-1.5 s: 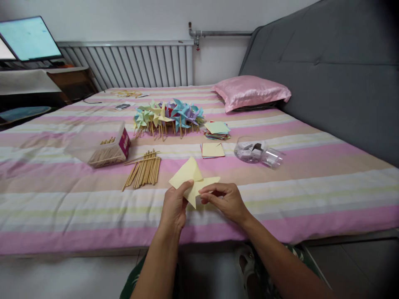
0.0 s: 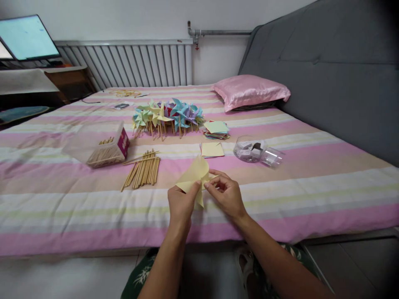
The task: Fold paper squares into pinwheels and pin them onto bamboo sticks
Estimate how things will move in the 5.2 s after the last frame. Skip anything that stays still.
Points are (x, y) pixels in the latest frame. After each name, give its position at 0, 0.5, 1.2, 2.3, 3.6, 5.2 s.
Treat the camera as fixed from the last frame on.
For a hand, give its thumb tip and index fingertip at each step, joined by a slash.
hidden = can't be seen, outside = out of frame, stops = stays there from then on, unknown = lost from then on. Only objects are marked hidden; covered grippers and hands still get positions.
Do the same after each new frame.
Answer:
pale yellow paper pinwheel: (198, 177) (198, 177) (203, 174) (211, 161) (204, 165) (197, 155)
left hand: (201, 180)/(199, 177) (202, 180)/(199, 178) (207, 176)/(202, 172) (215, 162)/(210, 160) (207, 164)/(204, 162) (198, 153)/(198, 152)
right hand: (206, 184)/(208, 188) (205, 184)/(207, 187) (215, 176)/(223, 164) (216, 162)/(217, 160) unknown

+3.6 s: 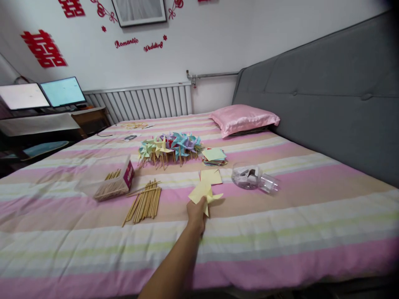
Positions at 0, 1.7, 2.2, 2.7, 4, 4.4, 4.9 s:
pale yellow paper pinwheel: (204, 196) (197, 186) (198, 183) (195, 165) (203, 165) (204, 168) (200, 168)
left hand: (207, 196)/(204, 193) (198, 184)/(199, 182) (198, 183)/(199, 182) (198, 167)/(195, 168) (201, 162)/(204, 165) (205, 167)/(205, 170) (201, 167)/(200, 169)

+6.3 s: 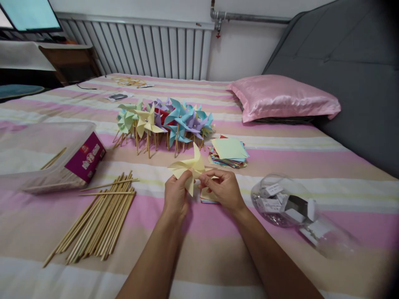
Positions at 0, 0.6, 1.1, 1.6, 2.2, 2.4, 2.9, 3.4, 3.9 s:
pale yellow paper pinwheel: (193, 169) (196, 169) (198, 167) (201, 170) (198, 169) (198, 170) (205, 177) (213, 182) (214, 182)
left hand: (194, 170)/(191, 172) (198, 169)/(195, 171) (199, 170)/(197, 171) (202, 172)/(199, 172) (201, 172)/(197, 174) (201, 171)/(197, 173) (205, 178)/(203, 179) (213, 183)/(211, 182) (214, 183)/(211, 184)
right hand: (199, 176)/(197, 178) (202, 176)/(203, 178) (202, 175)/(203, 180) (204, 177)/(206, 183) (202, 178)/(207, 182) (204, 176)/(212, 165) (213, 170)/(209, 167) (217, 171)/(211, 167) (215, 173)/(211, 173)

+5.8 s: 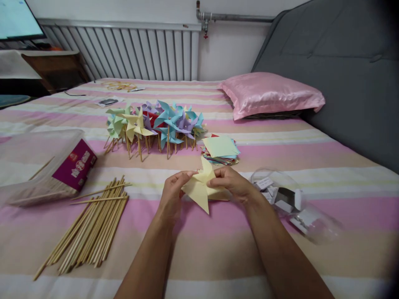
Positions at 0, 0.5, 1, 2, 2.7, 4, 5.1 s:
pale yellow paper pinwheel: (203, 184) (205, 193) (203, 189) (200, 182) (201, 183) (185, 177) (187, 170)
left hand: (194, 173)/(198, 176) (208, 193)/(204, 194) (204, 187)/(201, 189) (200, 179)/(197, 182) (201, 180)/(197, 186) (183, 174)/(182, 173) (186, 175)/(181, 181)
right hand: (209, 186)/(207, 187) (212, 194)/(215, 197) (205, 185)/(205, 178) (198, 178)/(199, 166) (199, 181)/(200, 168) (201, 180)/(196, 173) (189, 178)/(191, 179)

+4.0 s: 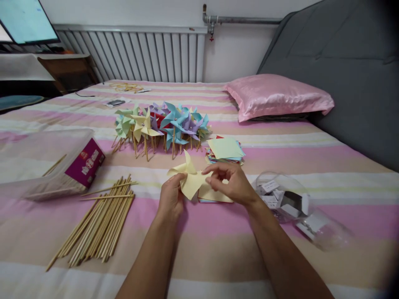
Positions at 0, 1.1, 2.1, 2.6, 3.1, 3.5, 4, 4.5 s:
pale yellow paper pinwheel: (191, 177) (192, 170) (197, 169) (189, 169) (192, 168) stops
small clear plastic box: (324, 230) (324, 230) (324, 230) (324, 230) (324, 230) (324, 230) (329, 222) (333, 200)
left hand: (188, 174)/(187, 173) (192, 175)/(186, 181) (198, 175)/(195, 178) (190, 174)/(188, 177) unknown
right hand: (206, 180)/(201, 174) (195, 178)/(197, 180) (198, 176)/(199, 178) (198, 172)/(203, 168) (250, 219)/(252, 203) (366, 256)/(349, 244) (317, 225)/(314, 220) (329, 205)/(328, 205)

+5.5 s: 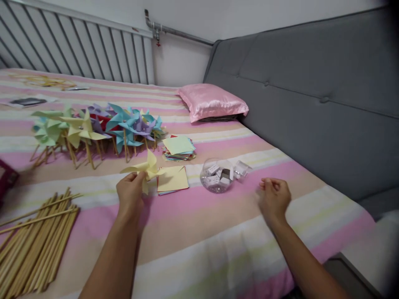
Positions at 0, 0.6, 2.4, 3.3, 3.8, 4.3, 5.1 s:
pale yellow paper pinwheel: (148, 169) (140, 170) (143, 169) stops
left hand: (147, 174)/(145, 176) (140, 175)/(139, 179) (146, 176)/(143, 183) (146, 176)/(142, 183) (146, 176)/(143, 182) (144, 175)/(143, 179) (143, 173)/(142, 177)
right hand: (265, 178)/(264, 178) (146, 165)/(149, 170) (145, 178)/(137, 176) (145, 177)/(136, 177) (146, 178)/(141, 179) (146, 178)/(141, 179) (145, 177)/(144, 175)

